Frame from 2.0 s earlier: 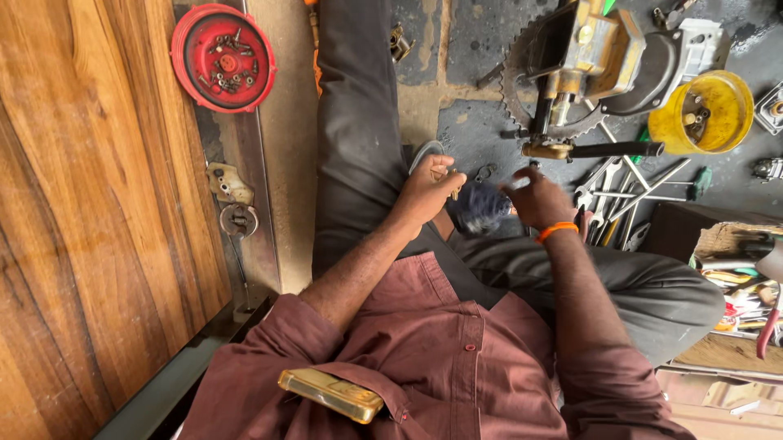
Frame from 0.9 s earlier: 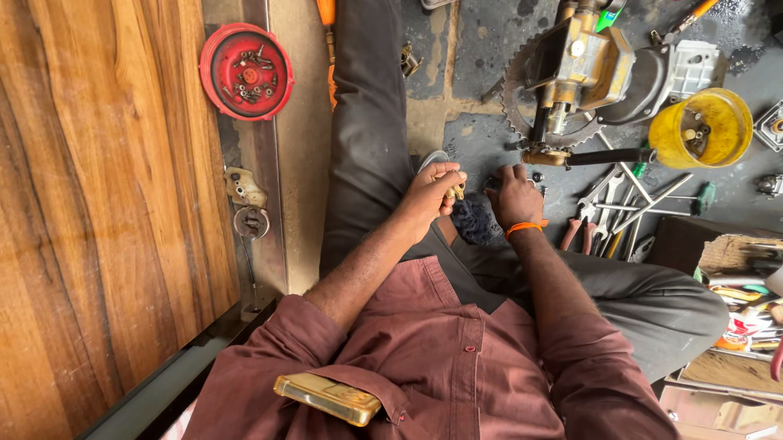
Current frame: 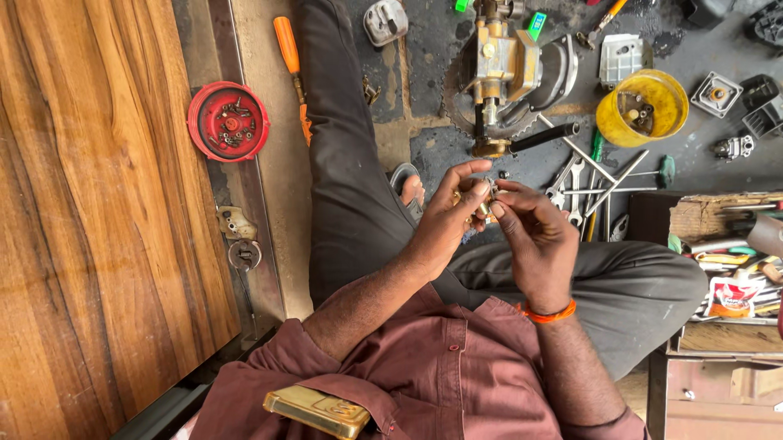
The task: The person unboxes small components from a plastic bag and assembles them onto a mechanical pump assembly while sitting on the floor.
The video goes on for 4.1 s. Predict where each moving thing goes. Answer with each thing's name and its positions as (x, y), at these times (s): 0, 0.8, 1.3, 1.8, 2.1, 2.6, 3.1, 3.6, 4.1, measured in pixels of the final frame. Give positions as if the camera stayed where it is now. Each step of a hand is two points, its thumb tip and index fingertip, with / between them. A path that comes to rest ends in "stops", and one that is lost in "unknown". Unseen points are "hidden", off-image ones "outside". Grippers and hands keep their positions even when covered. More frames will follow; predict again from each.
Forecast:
small brass pump head: (475, 208) (484, 209) (486, 212) (482, 205) (480, 205) (474, 203) (463, 206) (472, 206) (424, 194)
small metal ring: (489, 193) (502, 200) (511, 205) (502, 200) (497, 197) hidden hidden hidden hidden
left hand: (480, 187)/(487, 166) (483, 197)/(505, 186) (487, 202)/(506, 189) (487, 200)/(499, 179) (487, 199)/(499, 181) (488, 199)/(497, 177) (477, 198)/(485, 184) (483, 202)/(497, 188) (440, 195)/(442, 174)
right hand: (499, 210)/(504, 194) (501, 225)/(510, 196) (522, 222)/(525, 198) (504, 219)/(509, 193) (500, 226)/(506, 191) (488, 243)/(500, 193) (481, 243)/(517, 184) (515, 212)/(525, 183) (462, 215)/(467, 211)

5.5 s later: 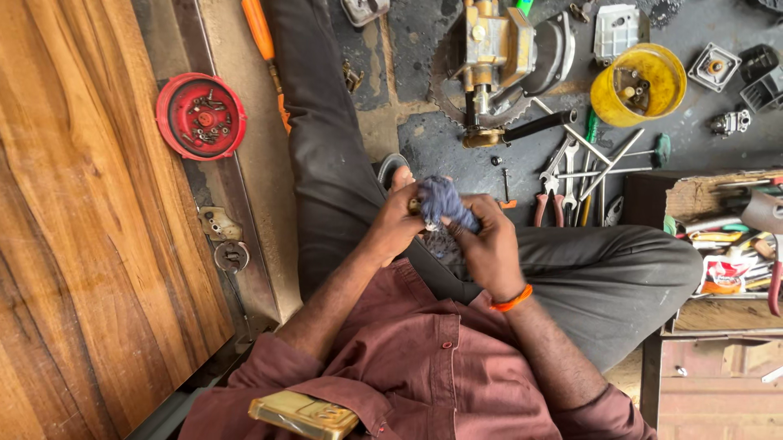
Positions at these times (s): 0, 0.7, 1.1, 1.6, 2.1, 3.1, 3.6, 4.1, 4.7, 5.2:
blue cleaning rag: (443, 208) (463, 220) (456, 214) stops
small brass pump head: (423, 210) (408, 211) (436, 218) (442, 216) (423, 199) (405, 192) (402, 191) (402, 192) (425, 200) (446, 217)
left hand: (442, 216)/(450, 184) (404, 203)/(435, 153) (444, 228)/(472, 173) (462, 241)/(481, 172) (440, 212)/(443, 155) (421, 199)/(415, 150) (417, 198)/(411, 150) (416, 200)/(410, 152) (425, 193)/(432, 148) (458, 233)/(470, 165)
right hand: (445, 220)/(451, 207) (460, 218)/(465, 194) (485, 264)/(456, 228) (490, 267)/(459, 235) (505, 179)/(513, 130) (472, 170)/(482, 109) (508, 130)/(493, 114) (499, 143)/(475, 127) (454, 257)/(444, 197) (478, 281)/(462, 229)

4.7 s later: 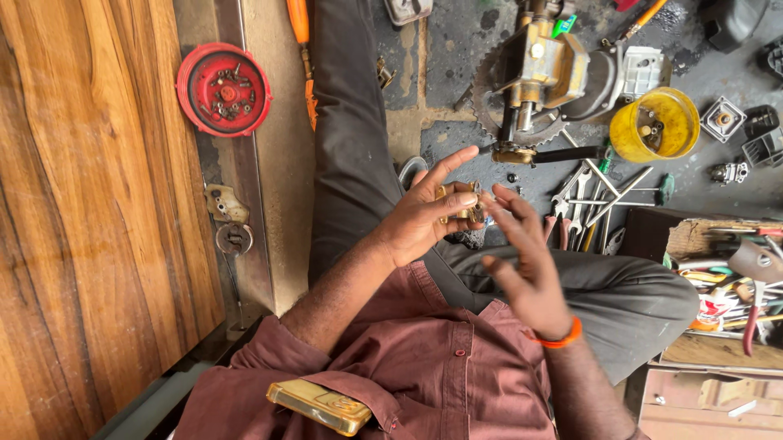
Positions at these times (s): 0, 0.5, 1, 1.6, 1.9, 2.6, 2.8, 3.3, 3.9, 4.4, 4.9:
small brass pump head: (460, 203) (484, 221) (475, 239) (494, 243) (496, 236) (512, 225) (506, 216) (453, 180) (478, 106) (480, 92) (477, 89)
left hand: (465, 196)/(472, 151) (498, 239)/(514, 173) (496, 254)/(511, 216) (515, 245)/(528, 209) (510, 232)/(526, 207) (528, 243)/(542, 180) (522, 236)/(536, 174) (465, 173)/(458, 141) (480, 87)/(458, 75) (493, 90)/(477, 61) (491, 82)/(474, 62)
right hand: (486, 263)/(486, 202) (506, 290)/(499, 236) (520, 303)/(501, 264) (536, 299)/(521, 253) (561, 301)/(538, 264) (581, 287)/(536, 248) (552, 302)/(529, 243) (602, 68)/(666, 15) (595, 92)/(584, 96) (607, 109)/(592, 113) (602, 83)/(593, 93)

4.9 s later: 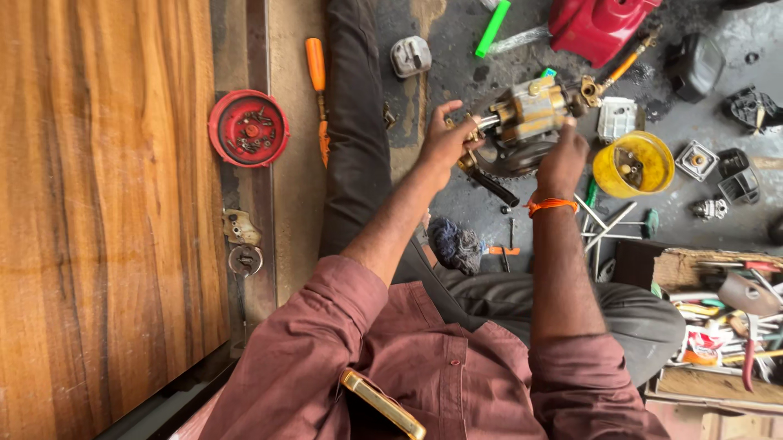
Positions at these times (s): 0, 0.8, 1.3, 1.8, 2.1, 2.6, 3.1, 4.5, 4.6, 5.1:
blue cleaning rag: (456, 244) (456, 244) (456, 244) (456, 244) (463, 254) (465, 225) (470, 223) (453, 235) stops
left hand: (478, 123)/(464, 107) (490, 115)/(474, 97) (438, 100)/(457, 101) (457, 203)/(457, 201) (465, 203)/(456, 198) (465, 200)/(462, 218) (464, 213)/(465, 204) (463, 218)/(465, 215) (450, 213)/(452, 208) (452, 130)/(449, 119)
right hand: (576, 124)/(570, 133) (532, 135)/(556, 118) (531, 138)/(556, 126) (491, 250)/(499, 228) (466, 241)/(467, 231) (463, 253)/(455, 231) (465, 248)/(467, 232) (462, 225)/(470, 218) (448, 230)/(457, 214) (520, 269)/(507, 252)

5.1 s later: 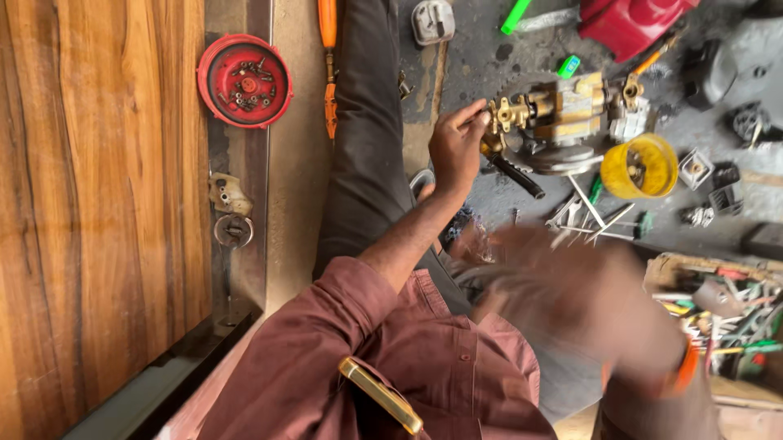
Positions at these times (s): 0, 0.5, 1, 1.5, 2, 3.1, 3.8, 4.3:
left hand: (488, 113)/(484, 100) (492, 132)/(485, 108) (503, 154)/(479, 106) (502, 154)/(474, 106) (484, 127)/(494, 122) (496, 121)/(501, 118) (487, 123)/(496, 121) (489, 128)/(495, 124)
right hand: (556, 278)/(547, 260) (573, 104)/(619, 81) (543, 108)/(610, 76) (533, 119)/(612, 76) (546, 119)/(606, 76) (544, 114)/(609, 63) (538, 126)/(598, 68) (540, 126)/(599, 65)

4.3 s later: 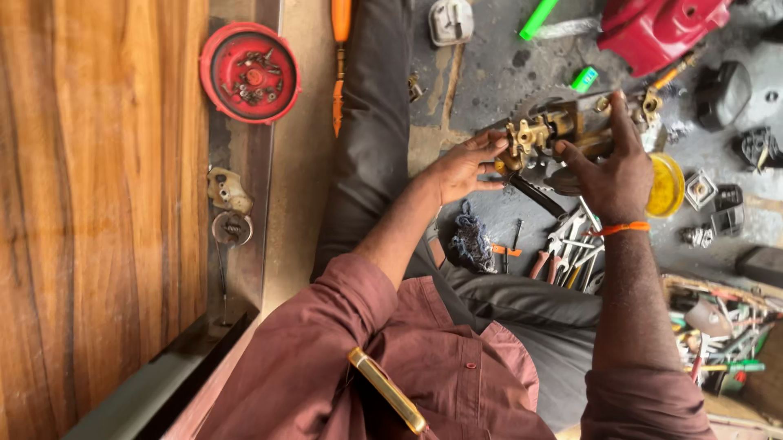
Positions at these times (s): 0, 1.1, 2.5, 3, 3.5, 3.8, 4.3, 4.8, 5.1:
small brass pump head: (527, 134) (537, 133) (517, 140) (510, 143) (504, 143) (506, 145) (515, 144) (513, 145) (512, 174)
metal pump assembly with gear: (586, 127) (602, 136) (590, 134) (584, 138) (583, 135) (587, 136) (581, 131) (581, 126) (562, 126)
left hand: (505, 143)/(510, 138) (490, 151)/(480, 128) (518, 179)/(498, 141) (509, 166)/(498, 135) (501, 156)/(497, 134) (502, 157)/(499, 136) (502, 146)/(501, 144) (498, 151)/(494, 152) (501, 184)/(496, 184)
right hand: (561, 147)/(629, 88) (569, 157)/(637, 110) (517, 164)/(508, 122) (517, 153)/(513, 124) (523, 151)/(518, 124) (511, 160)/(521, 129) (539, 171)/(539, 119) (602, 149)/(610, 136) (596, 139)/(602, 111)

